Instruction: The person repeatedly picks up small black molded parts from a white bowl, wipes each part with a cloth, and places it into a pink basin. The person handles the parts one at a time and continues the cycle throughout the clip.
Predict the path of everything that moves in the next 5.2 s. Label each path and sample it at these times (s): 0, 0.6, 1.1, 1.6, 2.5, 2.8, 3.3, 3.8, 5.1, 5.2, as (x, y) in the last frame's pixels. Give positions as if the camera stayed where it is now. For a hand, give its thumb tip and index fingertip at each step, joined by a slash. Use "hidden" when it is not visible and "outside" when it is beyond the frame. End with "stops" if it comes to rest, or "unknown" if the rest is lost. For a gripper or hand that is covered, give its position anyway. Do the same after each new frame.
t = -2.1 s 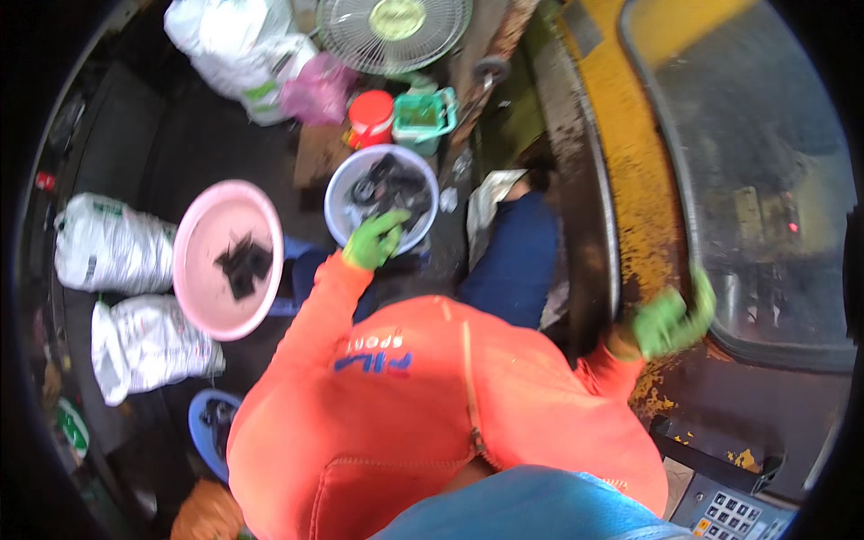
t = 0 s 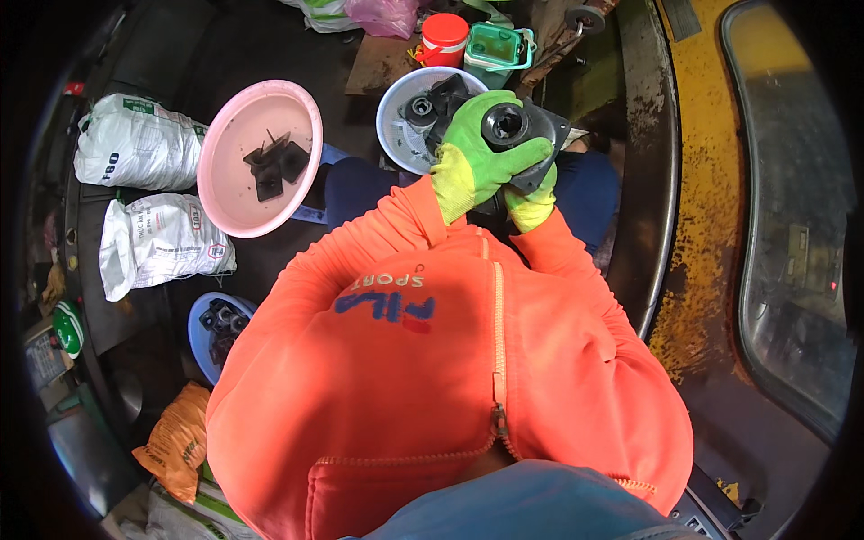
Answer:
black molded flanged part: (513, 136) (520, 139) (513, 177) (521, 143) (506, 178) (504, 161) (524, 152) (504, 195) (502, 209) (496, 226)
left hand: (539, 148)/(520, 105) (536, 157)/(530, 119) (508, 215)/(545, 181) (538, 166)/(539, 115) (510, 208)/(539, 167) (497, 199)/(548, 163) (533, 176)/(539, 127) (492, 230)/(530, 197) (486, 259)/(530, 227) (469, 265)/(520, 240)
right hand: (518, 139)/(511, 114) (488, 157)/(492, 122) (473, 203)/(469, 146) (501, 143)/(504, 107) (480, 213)/(472, 164) (481, 186)/(487, 121) (489, 164)/(497, 124) (473, 230)/(468, 169) (494, 241)/(478, 187) (490, 231)/(469, 187)

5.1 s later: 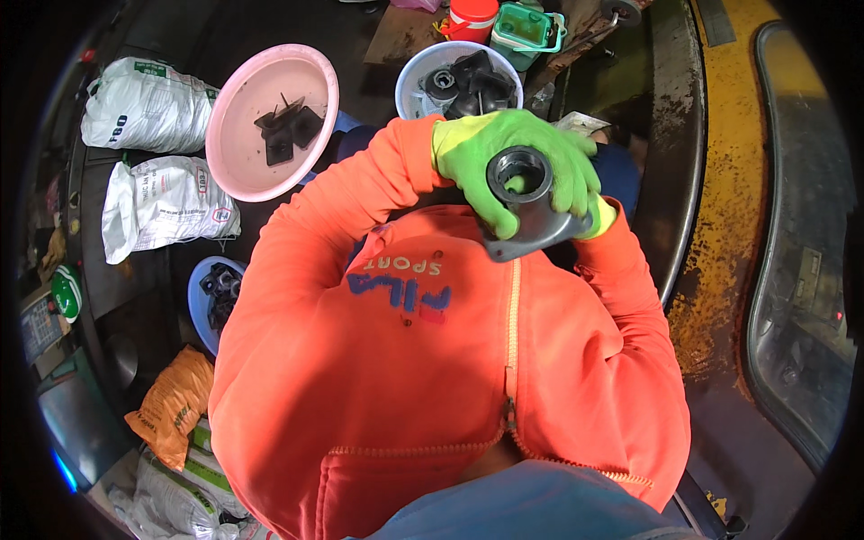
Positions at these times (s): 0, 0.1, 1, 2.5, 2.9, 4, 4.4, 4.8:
black molded flanged part: (525, 194) (517, 212) (473, 112) (496, 85) (502, 82) (487, 98) (490, 88) (491, 81)
small trimming knife: hidden hidden (538, 109) (532, 166) (557, 160) (541, 121) stops
left hand: (504, 245)/(554, 216) (486, 250)/(542, 228) (460, 70)/(497, 66) (496, 115)/(499, 33) (496, 111)/(507, 58) (467, 86)/(520, 51) (468, 100)/(520, 29) (482, 109)/(513, 9)
right hand: (510, 227)/(498, 168) (507, 216)/(489, 168) (548, 116)/(538, 91) (528, 123)/(503, 119) (549, 108)/(510, 125) (537, 129)/(533, 103) (531, 135)/(527, 114) (527, 137)/(520, 112)

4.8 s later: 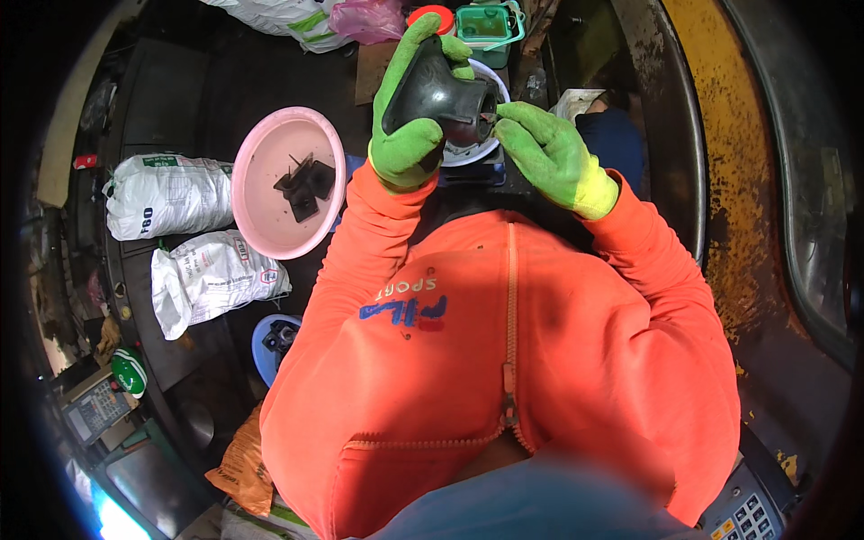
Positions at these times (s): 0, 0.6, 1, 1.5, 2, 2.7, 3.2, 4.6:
black molded flanged part: (436, 99) (454, 108) (399, 96) (344, 256) hidden hidden hidden hidden
black molded flanged part: hidden hidden hidden hidden hidden (477, 102) (494, 103) (516, 100)
small trimming knife: (501, 117) (521, 174) (564, 73) (551, 128) (561, 128) (543, 141) hidden hidden
left hand: (430, 129)/(434, 23) (470, 147)/(421, 44) (373, 99)/(392, 40) (322, 259)/(332, 252) (263, 276)/(268, 266) (496, 128)/(489, 108) (493, 121)/(478, 74) (528, 143)/(509, 66)
right hand: (497, 135)/(485, 114) (503, 135)/(478, 160) (574, 32)/(552, 35) (537, 94)/(523, 97) (551, 95)/(534, 89) (537, 121)/(530, 111) (496, 125)/(496, 90) (489, 112)/(484, 85)

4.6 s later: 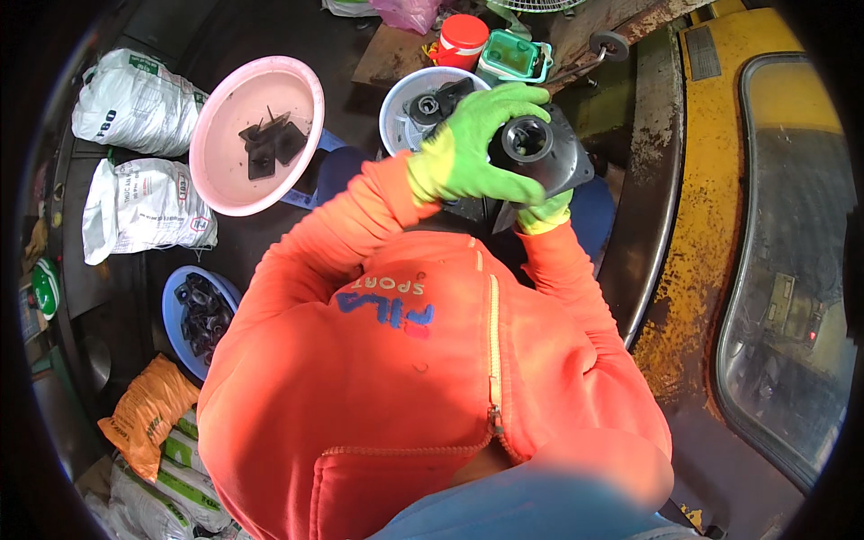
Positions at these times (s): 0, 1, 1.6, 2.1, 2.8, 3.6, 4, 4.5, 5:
black molded flanged part: (536, 148) (501, 226) (538, 171) (519, 195) (539, 152) (507, 226) (537, 156) (528, 201) (503, 246)
left hand: (529, 191)/(546, 116) (489, 252)/(525, 233) (550, 192)/(549, 140) (529, 236)/(551, 178) (544, 190)/(566, 123) (503, 261)/(537, 231) (521, 185)/(558, 114) (537, 232)/(559, 186) (476, 283)/(525, 262)
right hand: (504, 148)/(509, 120) (481, 227)/(472, 185) (512, 160)/(515, 130) (474, 213)/(474, 176) (518, 149)/(525, 114) (480, 254)/(472, 194) (498, 164)/(508, 118) (492, 208)/(490, 170) (478, 266)/(464, 206)

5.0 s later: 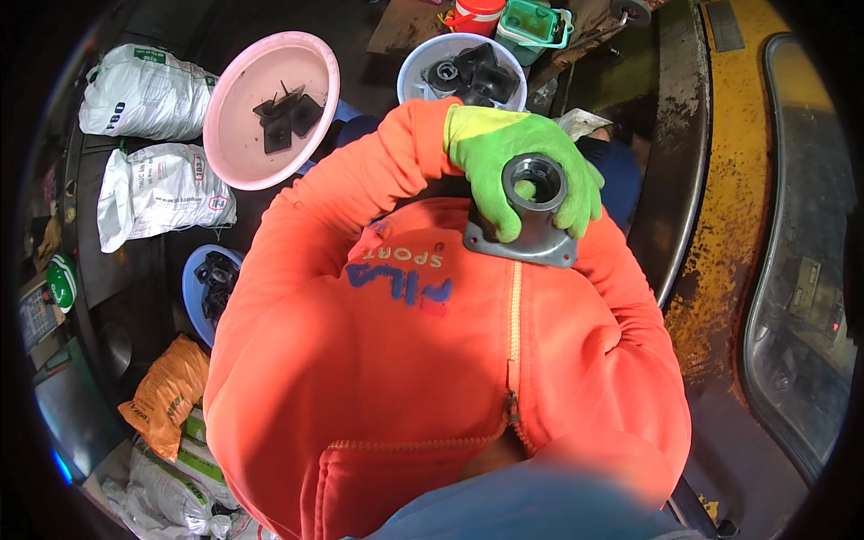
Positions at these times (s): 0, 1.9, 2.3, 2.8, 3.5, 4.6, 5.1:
black molded flanged part: (529, 205) (486, 86) (499, 83) (501, 75) (484, 94) (495, 75) (496, 64)
small trimming knife: hidden (528, 114) (532, 121) (566, 147) (586, 77) (539, 114) (546, 106)
left hand: (501, 244)/(553, 223) (479, 84)/(512, 28) (502, 108)/(509, 23) (500, 108)/(502, 28) (469, 67)/(516, 49) (478, 86)/(527, 16) (480, 71)/(529, 8)
right hand: (502, 229)/(487, 166) (523, 138)/(522, 112) (530, 125)/(509, 113) (559, 106)/(520, 109) (566, 87)/(551, 70) (542, 132)/(535, 109) (544, 125)/(543, 98)

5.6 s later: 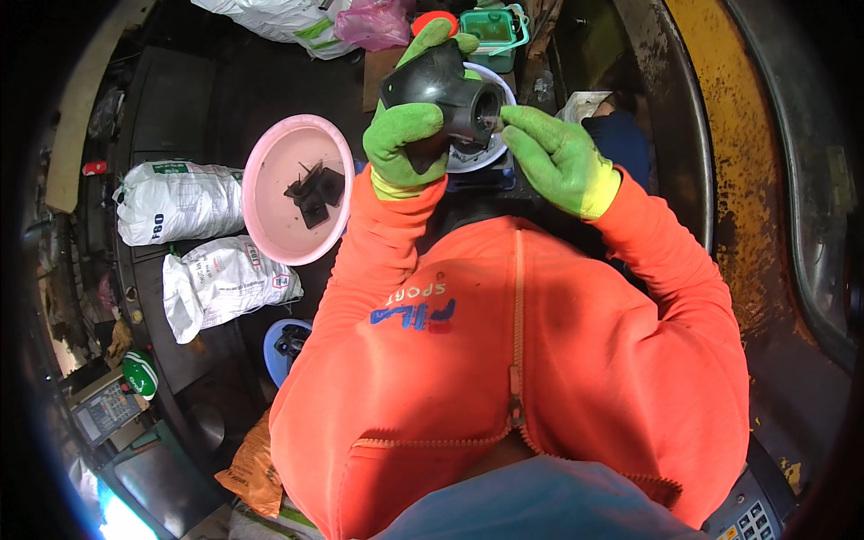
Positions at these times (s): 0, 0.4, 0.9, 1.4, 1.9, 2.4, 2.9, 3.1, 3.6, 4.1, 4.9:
black molded flanged part: (440, 101) (441, 98) (454, 111) (388, 111) (303, 352) hidden hidden hidden hidden hidden hidden
black molded flanged part: hidden hidden hidden hidden hidden (458, 136) (467, 120) (447, 107) (485, 120) (497, 170) (505, 134)
small trimming knife: (502, 121) (501, 131) (540, 168) (508, 88) (554, 112) (558, 111) (541, 115) (512, 122) hidden hidden hidden
left hand: (424, 119)/(447, 29) (447, 135)/(424, 25) (475, 136)/(432, 73) (330, 106)/(378, 59) (297, 358)/(303, 350) (388, 153)/(392, 139) (485, 125)/(465, 108) (472, 117)/(445, 91) (521, 125)/(483, 89) (509, 199)/(532, 157) (535, 149)/(515, 100)
right hand: (511, 146)/(499, 121) (498, 145)/(481, 124) (516, 123)/(488, 147) (504, 68)/(482, 73) (540, 86)/(527, 89) (554, 88)/(540, 83) (535, 110)/(532, 99) (515, 130)/(511, 117) (500, 119)/(478, 97) (501, 190)/(478, 157) (488, 150)/(485, 113)

